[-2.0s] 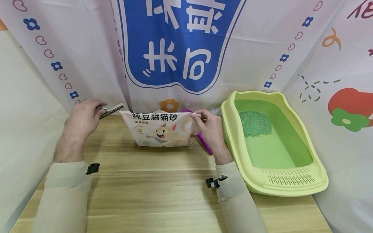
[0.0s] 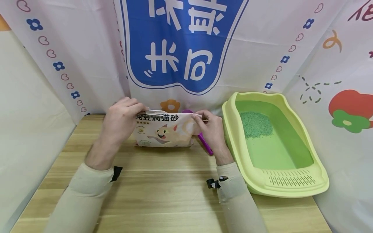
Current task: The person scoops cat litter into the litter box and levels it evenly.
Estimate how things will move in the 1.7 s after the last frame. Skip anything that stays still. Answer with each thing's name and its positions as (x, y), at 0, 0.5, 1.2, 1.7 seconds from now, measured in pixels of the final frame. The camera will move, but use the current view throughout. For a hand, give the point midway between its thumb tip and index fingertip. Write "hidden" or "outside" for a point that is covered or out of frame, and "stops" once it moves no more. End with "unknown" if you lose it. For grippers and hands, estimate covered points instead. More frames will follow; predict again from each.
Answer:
black-and-white bag sealing clip: (149, 115) (154, 118) (158, 120) (159, 138)
pale pink cat litter bag: (163, 129) (164, 130) (164, 132) (165, 142)
left hand: (137, 109) (144, 112) (152, 121) (151, 140)
right hand: (188, 116) (188, 116) (187, 118) (181, 135)

